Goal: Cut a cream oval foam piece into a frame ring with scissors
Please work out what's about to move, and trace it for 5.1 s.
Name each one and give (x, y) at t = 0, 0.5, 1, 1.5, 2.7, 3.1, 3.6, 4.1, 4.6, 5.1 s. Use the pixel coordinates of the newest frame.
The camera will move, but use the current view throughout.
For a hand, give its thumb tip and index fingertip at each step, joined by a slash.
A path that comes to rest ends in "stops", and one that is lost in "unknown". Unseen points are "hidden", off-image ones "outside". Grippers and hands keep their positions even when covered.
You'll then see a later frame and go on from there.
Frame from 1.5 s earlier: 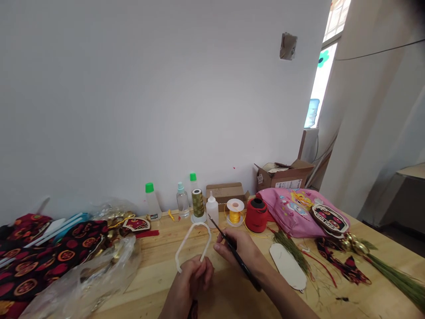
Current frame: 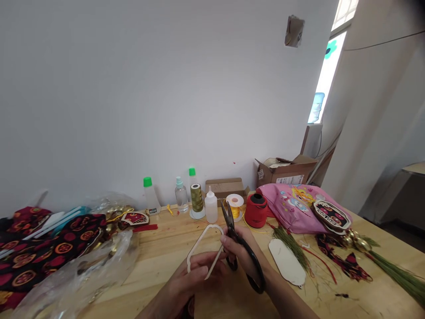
cream foam frame ring: (205, 252) (204, 253) (202, 269) (192, 263) (196, 271) (194, 269) (194, 272) (194, 275) (195, 274) (194, 271)
black-handled scissors: (238, 243) (238, 244) (235, 249) (234, 249) (235, 252) (235, 253) (234, 253) (239, 248) (235, 254) (233, 255)
left hand: (212, 264)/(226, 255) (220, 265)/(227, 256) (214, 268)/(228, 269) (210, 247)/(213, 257) (213, 252)/(211, 265) (217, 258)/(213, 271) (213, 254)/(210, 266) (217, 260)/(215, 272) (215, 258)/(214, 270) (214, 255)/(211, 267)
right hand: (220, 237)/(224, 241) (220, 238)/(225, 245) (218, 245)/(222, 255) (234, 253)/(225, 246) (239, 258)/(231, 254) (238, 253)/(233, 248) (238, 258)/(230, 254) (241, 251)/(233, 245) (240, 254)/(232, 252) (237, 256)/(229, 255)

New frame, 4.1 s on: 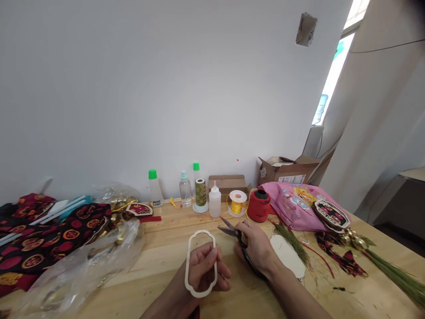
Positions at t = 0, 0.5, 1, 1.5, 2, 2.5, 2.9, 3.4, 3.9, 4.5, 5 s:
cream foam frame ring: (201, 263) (202, 263) (201, 260) (206, 271) (201, 259) (204, 261) (208, 265) (203, 262) (209, 265) (205, 258) (204, 242)
black-handled scissors: (242, 241) (238, 246) (236, 247) (245, 236) (236, 244) (241, 236) (235, 248) (237, 245) (231, 251) (240, 245) (239, 242)
right hand: (244, 244)/(236, 238) (242, 246)/(235, 244) (240, 248)/(232, 246) (244, 238)/(239, 235) (240, 245)/(234, 244) (244, 237)/(238, 233) (225, 246)/(223, 248) (232, 239)/(229, 245) (229, 246)/(228, 250) (224, 238)/(226, 245) (222, 234)/(226, 244)

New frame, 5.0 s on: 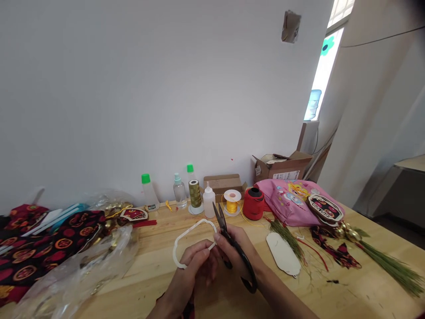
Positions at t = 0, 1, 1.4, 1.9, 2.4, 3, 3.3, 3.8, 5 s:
cream foam frame ring: (195, 245) (186, 242) (186, 243) (184, 242) (183, 243) (184, 244) (186, 244) (187, 247) (195, 245)
black-handled scissors: (231, 243) (229, 246) (230, 245) (229, 247) (227, 247) (229, 248) (230, 248) (239, 237) (236, 240)
left hand: (212, 247)/(217, 260) (201, 241)/(206, 255) (201, 245)/(205, 261) (198, 242)/(202, 257) (200, 242)/(204, 254) (200, 243)/(205, 257) (201, 245)/(206, 253) (202, 246)/(206, 258) (206, 256)/(204, 282)
right hand: (214, 236)/(218, 246) (228, 253)/(224, 244) (232, 246)/(230, 238) (228, 252)/(225, 243) (229, 251)/(223, 243) (228, 251)/(223, 244) (230, 250)/(226, 245) (235, 242)/(234, 235) (221, 234)/(223, 240)

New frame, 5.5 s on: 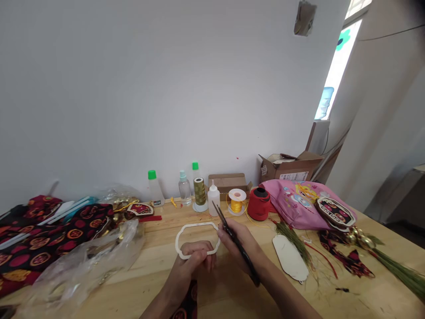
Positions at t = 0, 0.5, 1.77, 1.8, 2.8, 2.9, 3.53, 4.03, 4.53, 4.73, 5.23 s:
cream foam frame ring: (197, 240) (192, 235) (192, 243) (195, 245) (196, 243) (198, 243) (190, 239) stops
black-handled scissors: (235, 241) (227, 245) (240, 241) (242, 239) (239, 245) (232, 246) (235, 255) (241, 248) (238, 251) (239, 248) (238, 252)
left hand: (208, 249)/(209, 274) (208, 252)/(216, 258) (207, 245)/(214, 265) (208, 246)/(215, 267) (209, 255)/(217, 268) (211, 257)/(216, 274) (208, 246)/(211, 262) (208, 244)/(209, 260) (209, 242)/(219, 253) (212, 247)/(220, 262) (209, 245)/(203, 260)
right hand: (219, 232)/(221, 239) (212, 234)/(213, 239) (243, 245)/(236, 241) (244, 244)/(238, 241) (225, 237)/(225, 234) (220, 239)/(221, 241) (238, 254)/(231, 250) (241, 250)/(236, 244) (238, 253)/(234, 247) (243, 244)/(239, 241) (240, 255)/(235, 249)

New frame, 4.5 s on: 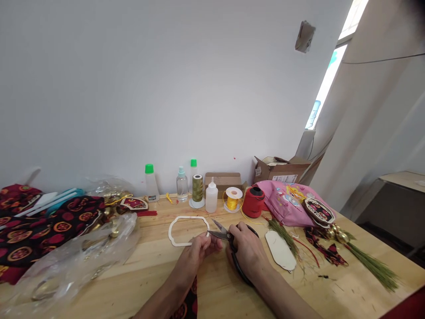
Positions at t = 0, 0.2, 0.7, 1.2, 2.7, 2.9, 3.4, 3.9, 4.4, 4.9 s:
black-handled scissors: (234, 245) (234, 242) (234, 245) (238, 235) (236, 235) (234, 240) (236, 239) (234, 245) stops
left hand: (209, 234)/(218, 245) (212, 239)/(220, 253) (209, 238)/(204, 251) (210, 240)/(220, 250) (210, 239)/(218, 248) (208, 240)/(216, 248) (209, 239)/(218, 249) (211, 237)/(221, 248) (209, 238)/(211, 249) (214, 241)/(222, 252)
right hand: (233, 246)/(229, 241) (238, 238)/(234, 235) (236, 248)/(231, 242) (236, 239)/(235, 234) (243, 233)/(236, 231) (238, 238)/(232, 236) (238, 238)/(233, 237) (235, 246)/(230, 243) (238, 246)/(233, 241) (238, 241)/(234, 238)

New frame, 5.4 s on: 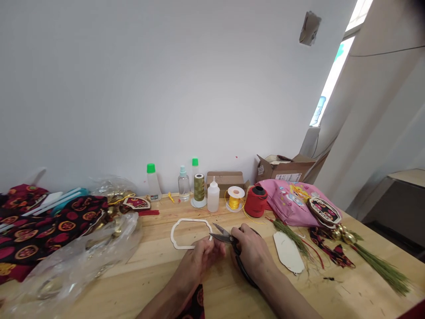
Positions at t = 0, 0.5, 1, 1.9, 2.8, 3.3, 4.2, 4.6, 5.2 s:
cream foam frame ring: (191, 234) (191, 234) (197, 228) (207, 219) (207, 218) (206, 219) (211, 215) (206, 220) (201, 224)
black-handled scissors: (237, 246) (235, 246) (241, 239) (237, 233) (237, 235) (237, 236) (240, 232) (236, 235) (232, 242)
right hand: (239, 245)/(233, 244) (240, 246)/(234, 243) (232, 234)/(230, 232) (222, 223)/(223, 231) (222, 225)/(225, 232) (221, 225)/(224, 233) (225, 220)/(226, 228) (221, 224)/(223, 232) (221, 235)/(219, 243)

